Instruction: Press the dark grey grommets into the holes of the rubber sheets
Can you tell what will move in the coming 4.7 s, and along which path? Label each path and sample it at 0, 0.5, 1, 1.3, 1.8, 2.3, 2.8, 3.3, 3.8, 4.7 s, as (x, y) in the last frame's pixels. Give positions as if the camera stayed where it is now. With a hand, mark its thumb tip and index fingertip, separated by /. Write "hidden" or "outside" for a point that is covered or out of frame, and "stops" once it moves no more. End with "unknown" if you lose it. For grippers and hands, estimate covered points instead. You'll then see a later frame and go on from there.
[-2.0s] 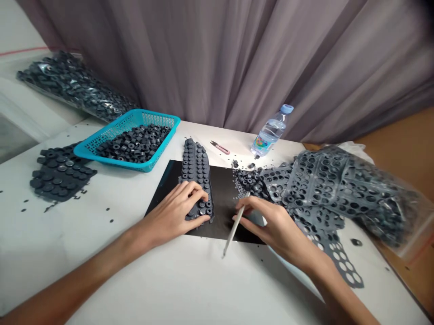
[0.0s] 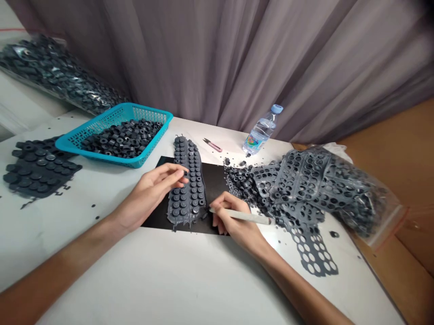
white craft knife: (241, 216) (225, 240) (234, 234) (235, 229) (259, 188) (215, 236) (215, 243) (214, 245) stops
left hand: (184, 171)/(187, 172) (206, 198)/(204, 198) (206, 197)/(206, 202) (205, 195)/(205, 202) (182, 177)/(187, 180) (103, 137)/(97, 130) (109, 139)/(107, 138) (101, 136)/(103, 131) (88, 130)/(91, 124) (158, 167)/(154, 152)
right hand: (216, 203)/(216, 212) (213, 209)/(207, 201) (214, 208)/(211, 204) (215, 205)/(213, 204) (267, 180)/(266, 166) (213, 213)/(204, 200) (208, 216)/(203, 220) stops

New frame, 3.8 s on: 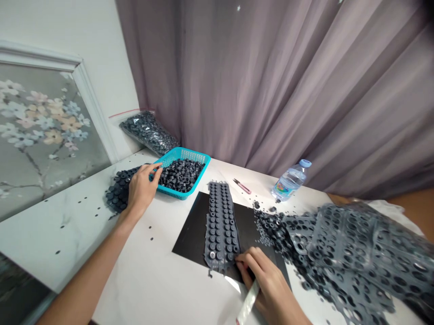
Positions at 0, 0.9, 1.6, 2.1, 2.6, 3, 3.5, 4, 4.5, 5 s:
small dark grey grommet: hidden (210, 197) (210, 198) (175, 169) (175, 173) (167, 166) (202, 183) (240, 222) (247, 233) (242, 229)
left hand: (163, 169)/(163, 165) (212, 206)/(211, 194) (210, 197)/(211, 191) (183, 171)/(180, 171) (181, 174)/(180, 175) (177, 165)/(175, 167) (203, 178)/(197, 182) (233, 210)/(246, 219) (243, 235)/(252, 227) (241, 233)/(249, 223)

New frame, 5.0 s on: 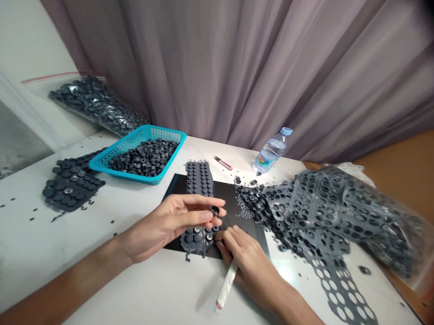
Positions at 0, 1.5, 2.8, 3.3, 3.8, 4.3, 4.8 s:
white craft knife: (228, 282) (229, 281) (232, 290) (277, 243) (258, 249) (258, 280) (257, 284)
left hand: (213, 216)/(223, 203) (192, 189)/(198, 180) (200, 183)/(199, 174) (206, 206)/(205, 209) (204, 237)/(206, 240) (208, 240)/(206, 235) (210, 242)/(207, 237)
right hand: (222, 243)/(219, 249) (224, 242)/(220, 247) (221, 247)/(222, 255) (260, 218)/(241, 227) (224, 236)/(225, 242) (225, 250)/(219, 246) (226, 250)/(217, 250)

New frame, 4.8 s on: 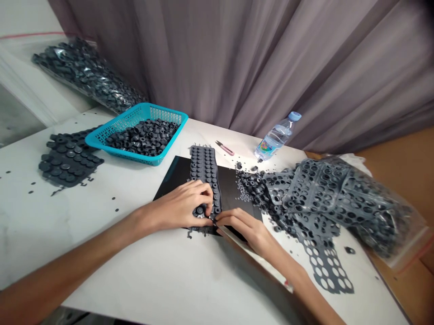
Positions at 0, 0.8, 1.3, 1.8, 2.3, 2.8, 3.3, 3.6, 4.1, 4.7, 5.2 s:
long dark grey rubber grommet sheet: (204, 186) (205, 187) (205, 186) (205, 186) (205, 186) (205, 186) (209, 192) (211, 198) (225, 192) (204, 183) (194, 187)
white craft knife: (254, 257) (251, 261) (245, 272) (254, 258) (250, 265) (247, 262) (267, 245) (259, 256) (293, 231) (221, 140) (223, 158)
left hand: (211, 220)/(207, 216) (212, 221)/(207, 216) (212, 220)/(207, 216) (214, 223)/(208, 217) (213, 222)/(207, 217) (215, 224)/(207, 217) (224, 220)/(219, 221) (206, 170)/(208, 158) (202, 167)/(192, 162) (210, 217)/(201, 223) (177, 208)/(168, 211)
right hand: (226, 227)/(217, 228) (223, 225)/(217, 227) (218, 231)/(211, 218) (223, 228)/(220, 223) (220, 228)/(215, 220) (227, 220)/(223, 206) (241, 213)/(239, 215) (239, 226)/(241, 226) (266, 202)/(267, 205) (212, 140)/(211, 142) (204, 149)/(200, 145)

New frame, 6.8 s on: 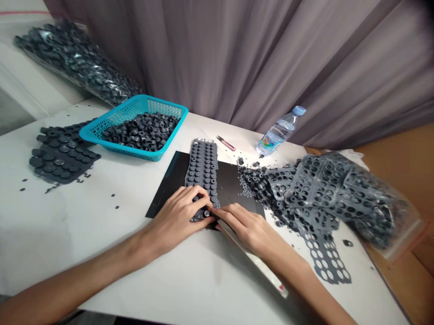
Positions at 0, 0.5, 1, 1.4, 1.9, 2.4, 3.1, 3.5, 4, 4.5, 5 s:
white craft knife: (251, 256) (248, 263) (255, 261) (250, 260) (260, 244) (262, 260) (251, 263) (263, 249) (254, 246) (250, 247) (244, 246)
right hand: (223, 223)/(213, 213) (225, 220)/(217, 211) (225, 224)/(219, 222) (222, 222)/(217, 216) (236, 208)/(232, 201) (227, 225)/(226, 223) (223, 224)/(217, 214) (244, 204)/(244, 192) (223, 220)/(221, 215) (219, 219)/(217, 211) (229, 206)/(228, 195)

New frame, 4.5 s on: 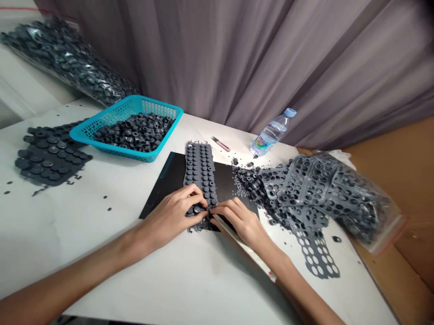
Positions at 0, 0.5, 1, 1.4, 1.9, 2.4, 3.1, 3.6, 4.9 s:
white craft knife: (243, 246) (238, 245) (257, 248) (253, 252) (245, 261) (256, 229) (250, 244) (249, 249) (252, 245)
left hand: (204, 210)/(207, 209) (204, 210)/(205, 207) (204, 212)/(209, 209) (210, 216)/(211, 210) (211, 214)/(212, 210) (208, 215)/(209, 213) (206, 211)/(209, 208) stops
right hand: (214, 218)/(212, 212) (224, 205)/(223, 195) (225, 221)/(224, 217) (219, 224)/(221, 220) (217, 223)/(215, 212) (241, 198)/(241, 190) (219, 220)/(219, 217) (218, 218)/(216, 213) (221, 218)/(217, 212)

